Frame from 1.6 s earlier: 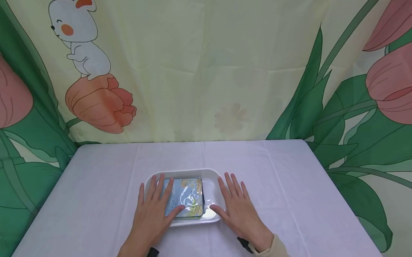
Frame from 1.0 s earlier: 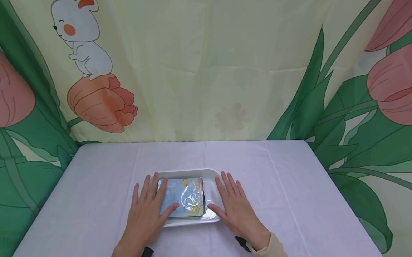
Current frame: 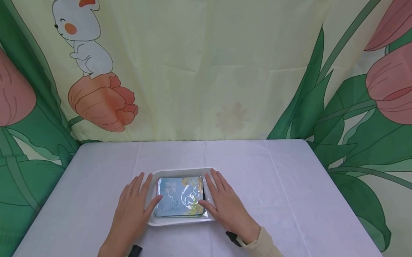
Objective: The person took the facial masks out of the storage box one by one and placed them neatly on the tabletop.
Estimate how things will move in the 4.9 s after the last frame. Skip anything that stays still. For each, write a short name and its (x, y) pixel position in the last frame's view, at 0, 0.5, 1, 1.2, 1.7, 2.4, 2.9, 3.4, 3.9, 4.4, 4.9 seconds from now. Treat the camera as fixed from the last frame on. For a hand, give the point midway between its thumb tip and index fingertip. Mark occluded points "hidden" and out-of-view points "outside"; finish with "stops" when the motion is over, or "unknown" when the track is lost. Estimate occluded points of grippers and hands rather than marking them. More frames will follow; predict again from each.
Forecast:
left hand: (157, 187) (150, 184) (147, 184) (145, 185) (143, 186) (147, 191) stops
right hand: (205, 189) (200, 189) (199, 190) (198, 190) (197, 190) (197, 192) (196, 192) (194, 191) (195, 188) (195, 191) (193, 193)

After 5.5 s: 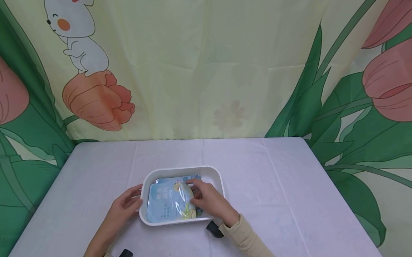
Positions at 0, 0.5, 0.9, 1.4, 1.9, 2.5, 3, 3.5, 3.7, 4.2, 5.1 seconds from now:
light blue mask packet with yellow flowers: (172, 201) (171, 200) (172, 200) (174, 197) (180, 191) (189, 184) (198, 177) (208, 169) (212, 166) (222, 161) (238, 155)
right hand: (189, 194) (188, 192) (189, 189) (192, 186) (197, 181) (207, 175) (217, 167) (227, 160) (232, 158) (240, 154) (258, 147)

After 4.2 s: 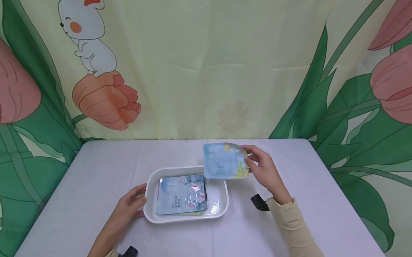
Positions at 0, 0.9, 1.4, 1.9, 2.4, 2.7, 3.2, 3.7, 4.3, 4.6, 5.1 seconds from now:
light blue mask packet with yellow flowers: (226, 161) (242, 155) (244, 157) (243, 161) (240, 162) stops
right hand: (244, 154) (261, 147) (262, 149) (260, 153) (258, 154) (256, 156) (253, 159) (255, 158) (256, 158) (254, 158) (250, 158)

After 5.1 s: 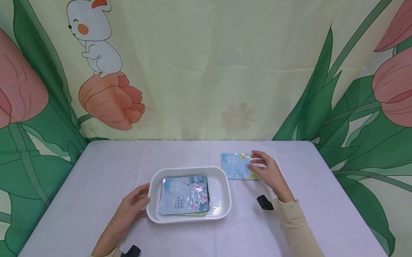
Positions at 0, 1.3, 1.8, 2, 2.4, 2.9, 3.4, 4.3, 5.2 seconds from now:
right hand: (253, 159) (235, 169) (228, 174) (225, 177) (220, 180) (211, 186) (203, 190) (200, 193) (200, 191)

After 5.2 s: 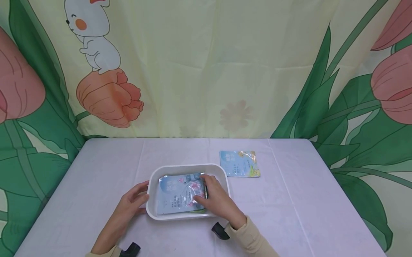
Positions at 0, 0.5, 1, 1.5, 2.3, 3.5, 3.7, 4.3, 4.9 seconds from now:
blue mask packet with pink flowers: (181, 193) (179, 195) (179, 194) (179, 195) (181, 193) (194, 183) (197, 181) (204, 177) (211, 173)
right hand: (199, 188) (198, 187) (200, 187) (196, 188) (200, 183) (211, 175) (213, 173) (222, 170) (231, 166)

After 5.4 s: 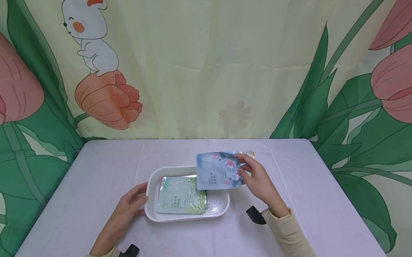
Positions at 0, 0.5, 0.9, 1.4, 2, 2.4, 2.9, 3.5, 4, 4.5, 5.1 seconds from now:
blue mask packet with pink flowers: (219, 171) (226, 167) (234, 164) (243, 161) (253, 158) (261, 157) (269, 158) (274, 160) (276, 163) stops
right hand: (237, 164) (245, 160) (253, 158) (263, 154) (274, 151) (282, 150) (290, 151) (294, 153) (296, 156) (297, 156) (299, 158)

